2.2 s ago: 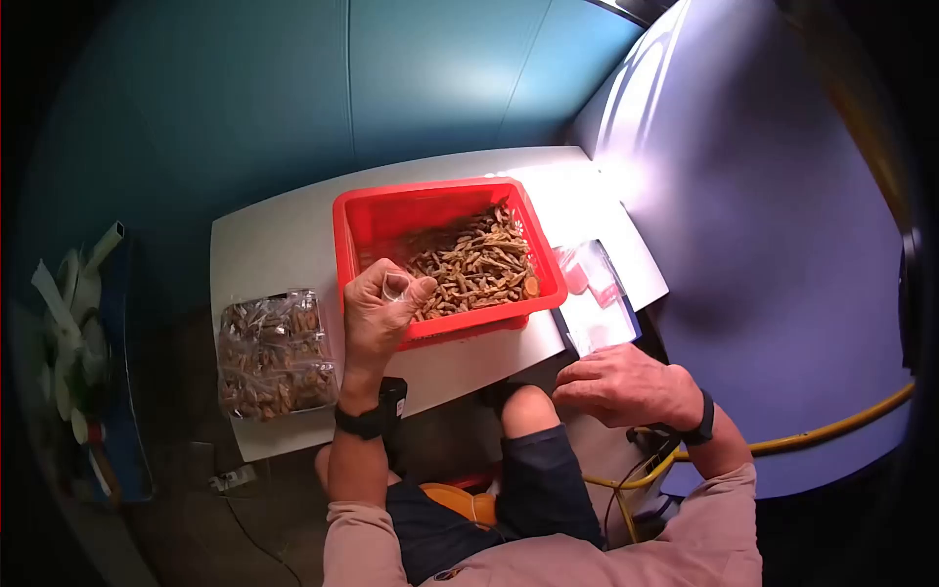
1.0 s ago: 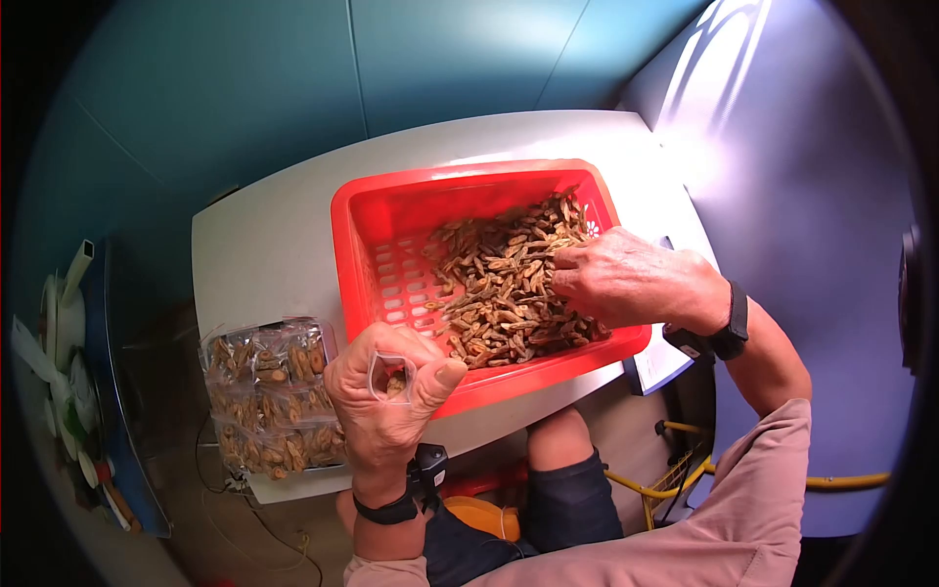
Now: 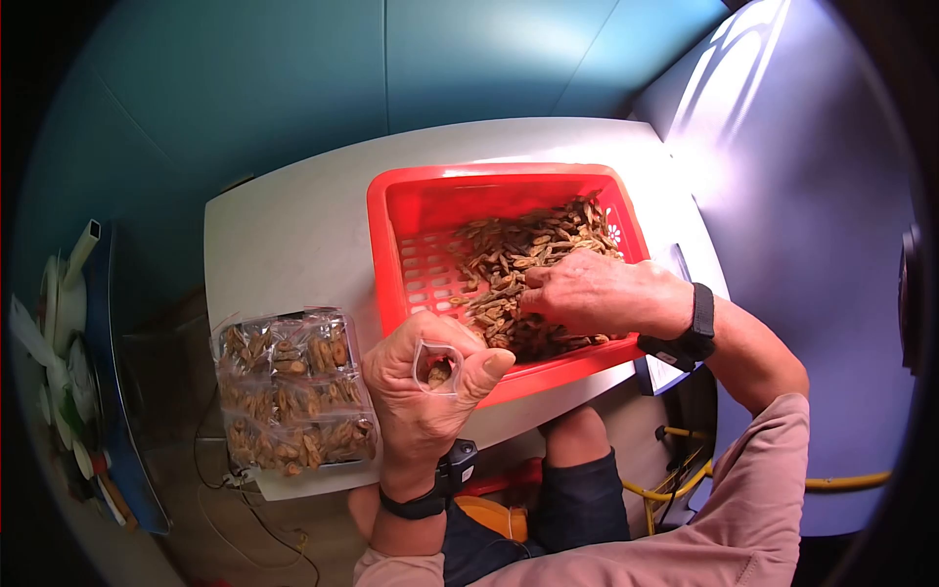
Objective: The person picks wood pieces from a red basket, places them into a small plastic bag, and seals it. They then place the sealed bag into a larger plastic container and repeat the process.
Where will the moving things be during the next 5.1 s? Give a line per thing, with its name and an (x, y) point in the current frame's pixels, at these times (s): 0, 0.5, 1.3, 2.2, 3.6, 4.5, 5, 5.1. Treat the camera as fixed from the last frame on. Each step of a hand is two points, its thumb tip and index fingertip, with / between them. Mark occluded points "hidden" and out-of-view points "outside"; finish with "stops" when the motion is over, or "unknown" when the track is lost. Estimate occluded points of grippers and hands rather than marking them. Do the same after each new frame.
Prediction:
small clear plastic bag of wood pieces: (437, 368) (459, 365) (506, 362) (492, 360) (452, 358) stops
left hand: (508, 354)/(472, 357) (526, 351)/(490, 357) (540, 364)/(516, 358) (546, 353)/(513, 357) (518, 339)/(480, 356) stops
right hand: (558, 316)/(538, 306) (587, 303)/(589, 296) (567, 360)/(568, 350) (570, 321)/(572, 302) (551, 269)/(542, 263) (598, 293)/(594, 292) (565, 275)/(552, 269) (563, 271)/(555, 265)

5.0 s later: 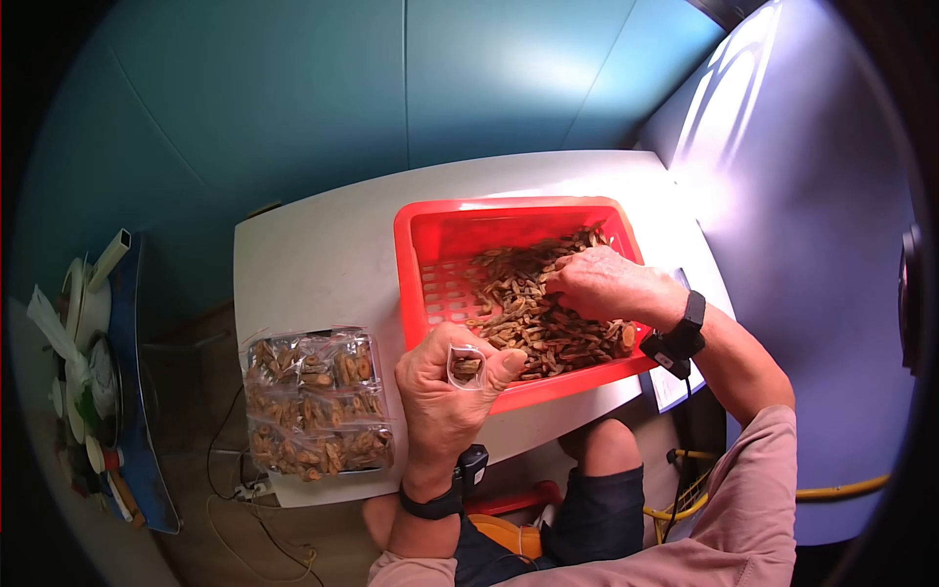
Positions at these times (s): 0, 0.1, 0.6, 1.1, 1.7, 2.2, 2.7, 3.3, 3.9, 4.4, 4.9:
small clear plastic bag of wood pieces: (465, 367) (466, 366) (465, 365) (463, 367) (463, 366) (463, 365) (464, 366) (516, 375) (591, 405) (629, 439) (693, 510)
small brown wood piece: hidden hidden hidden hidden hidden hidden hidden (590, 323) (613, 413) hidden hidden
right hand: (571, 299)/(559, 294) (569, 296)/(562, 291) (566, 299)/(566, 295) (558, 299)/(550, 287) (556, 295)/(550, 284) (554, 293)/(559, 288) (568, 296)/(562, 290) (604, 325)/(600, 313) (627, 427)/(634, 407) (648, 473)/(642, 448) (710, 500)/(708, 495)

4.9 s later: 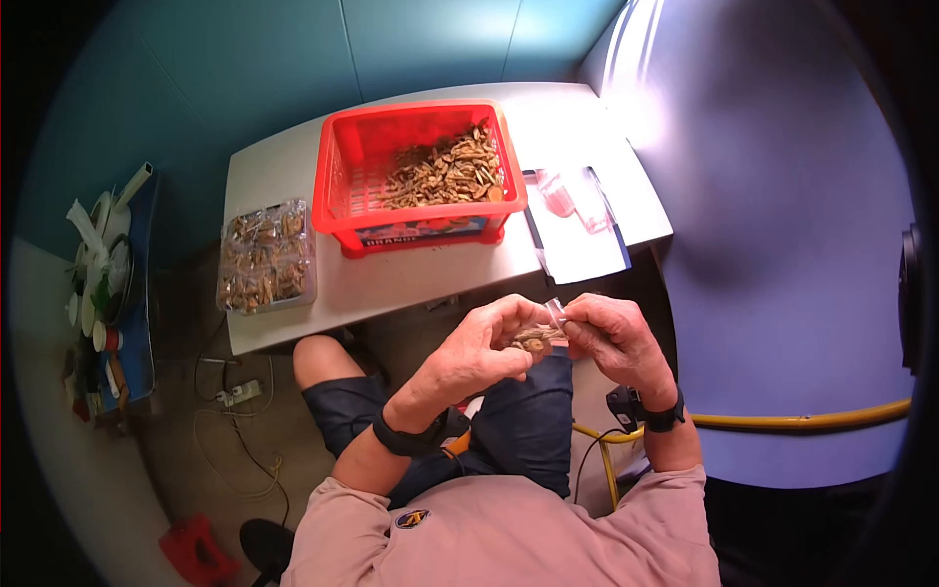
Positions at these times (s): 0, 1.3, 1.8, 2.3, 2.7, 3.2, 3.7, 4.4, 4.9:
small clear plastic bag of wood pieces: (538, 333) (551, 394) (554, 360) (522, 360) (491, 386) (465, 403) (337, 366) (249, 288) (245, 282)
left hand: (535, 357)/(550, 323) (567, 398)/(562, 391) (564, 365)/(562, 365) (520, 355)/(526, 361) (482, 388)/(495, 389) (460, 424)/(464, 418) (324, 370)/(329, 365) (248, 280)/(243, 279) (249, 275)/(234, 264)
right hand: (562, 328)/(558, 321) (577, 390)/(572, 383) (570, 368)/(573, 362) (537, 359)/(534, 346) (498, 394)/(490, 363) (474, 416)/(457, 379) (461, 358)/(447, 341) (435, 338)/(429, 335) (440, 332)/(434, 332)

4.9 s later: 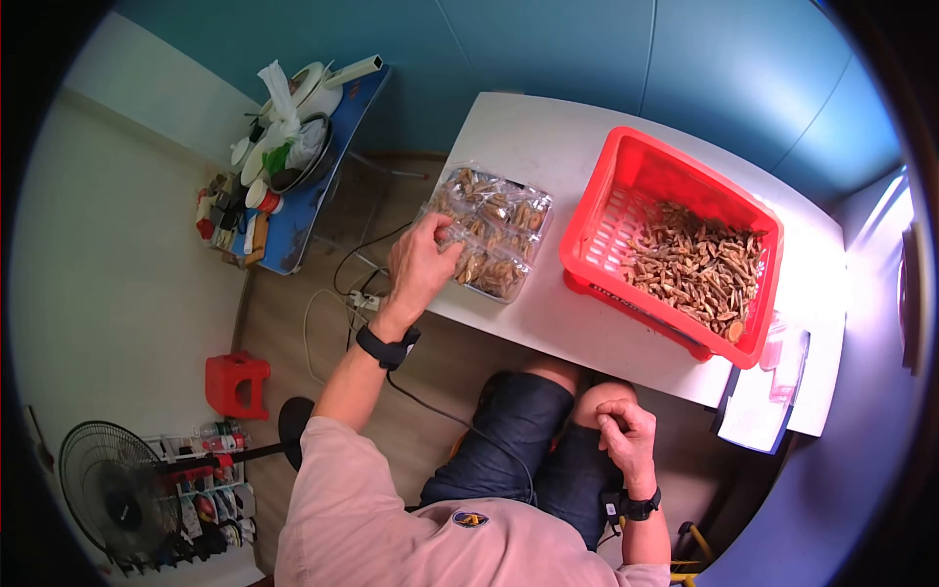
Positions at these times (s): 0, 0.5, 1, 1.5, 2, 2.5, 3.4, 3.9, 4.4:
empty small clear plastic bag: hidden hidden hidden hidden hidden (731, 426) (693, 513) (626, 532) (611, 543)
left hand: (457, 244)/(444, 223) (444, 247)/(401, 216) (470, 247)/(425, 216) (463, 240)/(427, 213) (452, 232)/(415, 210) (445, 304)/(412, 270) (665, 524)/(668, 518) (624, 535)/(618, 535) (608, 550)/(598, 548)
right hand: (603, 416)/(599, 413) (606, 416)/(604, 413) (609, 416)/(606, 413) (612, 420)/(611, 413) (705, 461)/(711, 452) (711, 436)/(738, 420) (699, 523)/(690, 521) (671, 541)/(684, 532) (587, 559)/(616, 541)

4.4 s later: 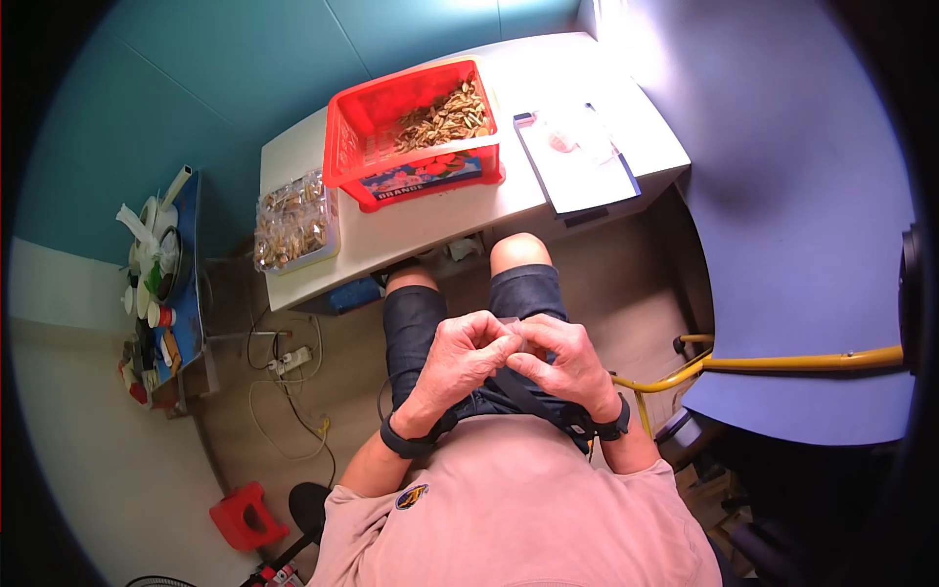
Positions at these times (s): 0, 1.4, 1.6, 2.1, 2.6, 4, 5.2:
empty small clear plastic bag: (511, 330) (498, 340) (502, 345) (503, 358) (497, 360) hidden (531, 350)
left hand: (514, 337)/(507, 345) (504, 342)/(501, 348) (508, 350)/(503, 354) (502, 364)/(497, 368) (494, 365)/(488, 370) (518, 369)/(511, 374) (540, 374)/(534, 320)
right hand: (510, 364)/(507, 322) (508, 357)/(498, 339) (508, 365)/(498, 351) (514, 365)/(500, 363) (502, 365)/(493, 364) (528, 371)/(523, 365) (542, 345)/(547, 349)

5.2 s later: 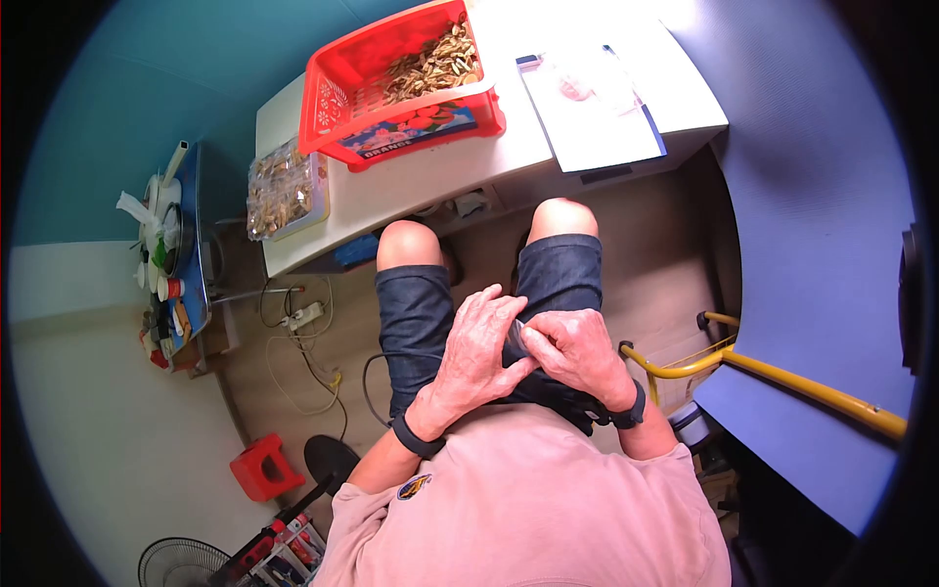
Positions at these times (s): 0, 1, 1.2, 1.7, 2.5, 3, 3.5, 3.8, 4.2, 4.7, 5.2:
empty small clear plastic bag: (516, 336) (476, 330) (466, 324) (459, 327) (406, 344) (365, 297) (385, 256) (393, 257) (407, 276) (412, 260) (415, 232)
left hand: (528, 361)/(522, 302) (488, 342)/(468, 326) (479, 340)/(458, 327) (475, 345)/(454, 328) (428, 365)/(398, 345) (392, 301)/(358, 295) (402, 264)/(378, 254) (415, 259)/(390, 241) (429, 275)/(410, 267) (427, 262)/(406, 244) (430, 237)/(418, 224)
right hand: (528, 333)/(535, 337) (517, 335)/(518, 331) (582, 386)/(583, 382) (598, 506)/(602, 500) (422, 410)/(388, 381) (366, 331)/(358, 299) (390, 268)/(391, 259) (395, 275)/(394, 266) (408, 292)/(402, 279) (417, 282)/(416, 270) (416, 239)/(409, 225)

